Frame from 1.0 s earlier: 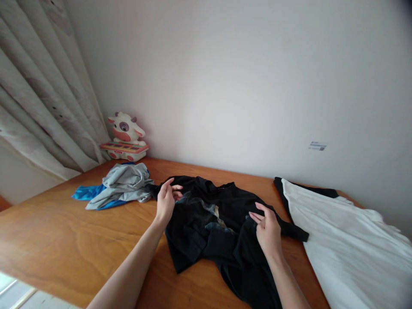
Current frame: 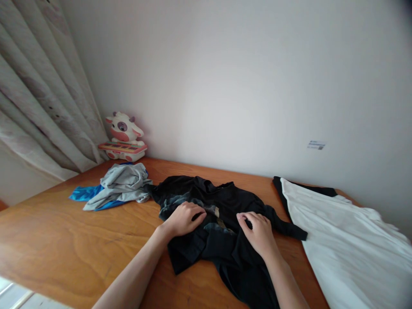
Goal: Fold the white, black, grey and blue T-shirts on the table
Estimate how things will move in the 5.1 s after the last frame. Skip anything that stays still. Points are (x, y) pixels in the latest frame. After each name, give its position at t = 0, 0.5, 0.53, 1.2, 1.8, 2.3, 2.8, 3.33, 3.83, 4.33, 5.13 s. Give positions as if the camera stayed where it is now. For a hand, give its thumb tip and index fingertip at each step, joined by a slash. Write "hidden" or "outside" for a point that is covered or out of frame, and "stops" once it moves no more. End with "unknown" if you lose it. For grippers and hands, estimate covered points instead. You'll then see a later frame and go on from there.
black T-shirt with smoky graphic print: (216, 227) (216, 237) (216, 237) (215, 237) (216, 233) (214, 238) stops
left hand: (205, 215)/(207, 218) (204, 205)/(209, 213) (202, 204)/(208, 207) (205, 214)/(210, 215) (206, 219)/(207, 205) (200, 208)/(201, 202) (205, 187)/(200, 189) (193, 189)/(189, 188) (200, 198)/(196, 196) (203, 195)/(205, 195) unknown
right hand: (239, 215)/(238, 216) (254, 210)/(249, 216) (254, 210)/(249, 213) (235, 207)/(237, 216) (233, 203)/(239, 195) (242, 203)/(244, 198) (244, 206)/(245, 204) (250, 204)/(250, 201) (244, 204)/(249, 202) (247, 205)/(250, 203) (252, 207)/(248, 207)

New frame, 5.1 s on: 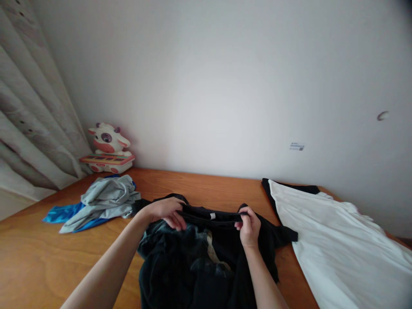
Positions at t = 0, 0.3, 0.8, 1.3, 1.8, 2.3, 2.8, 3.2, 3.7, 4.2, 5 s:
black T-shirt with smoky graphic print: (207, 249) (206, 244) (207, 239) (207, 229) (210, 220) (210, 216) (207, 214) (207, 213) stops
right hand: (241, 212)/(238, 212) (225, 211)/(229, 200) (217, 212)/(220, 202) (214, 202)/(219, 193) (214, 195)/(218, 188) (215, 192)/(219, 185) (209, 212)/(212, 204) (213, 217)/(215, 205) (215, 215)/(216, 211) (238, 224)/(245, 214) (274, 214)/(267, 214)

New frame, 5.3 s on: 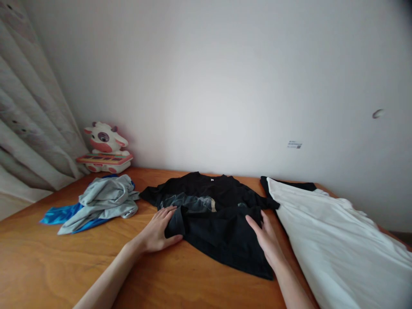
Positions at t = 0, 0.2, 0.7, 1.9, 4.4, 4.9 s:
black T-shirt with smoky graphic print: (211, 215) (211, 215) (211, 217) (207, 238) (204, 240) (204, 240)
left hand: (179, 233)/(178, 210) (178, 227)/(180, 212) (164, 214)/(164, 218) (171, 217)/(171, 209) (181, 229)/(173, 234) (181, 229)/(173, 234)

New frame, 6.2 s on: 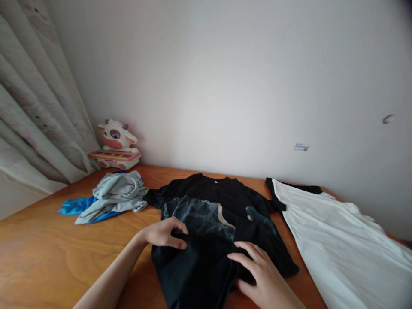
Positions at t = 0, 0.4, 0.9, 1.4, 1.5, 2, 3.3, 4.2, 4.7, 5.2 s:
black T-shirt with smoky graphic print: (212, 233) (213, 230) (212, 236) (208, 247) (209, 247) (206, 246) (190, 235) stops
left hand: (185, 247)/(185, 241) (183, 206)/(181, 201) (186, 230)/(179, 231) (172, 235)/(170, 230) (180, 214)/(179, 208) (160, 191)/(156, 191) (224, 214)/(223, 205) (225, 214)/(223, 205) (225, 215)/(223, 205) (227, 205)/(221, 198)
right hand: (241, 274)/(228, 255) (236, 267)/(234, 244) (240, 265)/(235, 263) (238, 291)/(235, 283) (246, 265)/(243, 253) (247, 261)/(248, 245) (266, 219)/(260, 223) (273, 239)/(281, 227) (268, 212)/(273, 213) (282, 223)/(285, 223)

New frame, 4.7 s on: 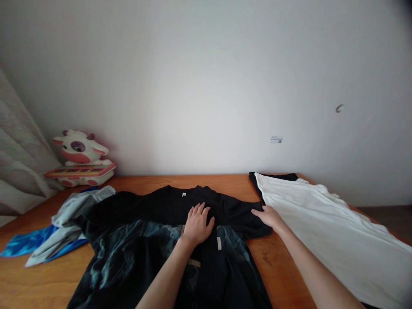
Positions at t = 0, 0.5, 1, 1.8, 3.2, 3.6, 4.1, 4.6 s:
left hand: (212, 218)/(210, 208) (213, 208)/(208, 200) (213, 196)/(211, 190) (245, 233)/(231, 209) (240, 213)/(241, 208) (206, 190)/(226, 196) (215, 192)/(227, 192) (215, 187)/(219, 188)
right hand: (254, 207)/(259, 206) (267, 215)/(270, 215) (272, 217)/(276, 215) (260, 219)/(255, 219) (262, 205)/(260, 207) (236, 239)/(236, 215) (240, 230)/(241, 206) (246, 228)/(239, 208)

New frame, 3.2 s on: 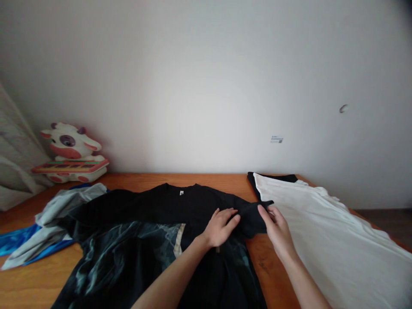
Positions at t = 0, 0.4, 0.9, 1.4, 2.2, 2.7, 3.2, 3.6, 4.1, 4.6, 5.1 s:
left hand: (237, 216)/(238, 210) (201, 191)/(223, 197) (211, 193)/(224, 193) (211, 187)/(216, 188) (191, 221)/(195, 210) (191, 224)/(194, 212) (202, 237)/(200, 231) (212, 258)/(207, 240) (220, 240)/(210, 233) (231, 223)/(228, 210) (228, 204)/(222, 195)
right hand: (260, 208)/(258, 210) (232, 244)/(233, 218) (236, 234)/(238, 208) (243, 232)/(236, 210) (240, 243)/(228, 237) (223, 253)/(230, 249) (218, 278)/(227, 281) (237, 222)/(236, 236) (222, 238)/(221, 243) (220, 246)/(229, 252) (221, 244)/(230, 253)

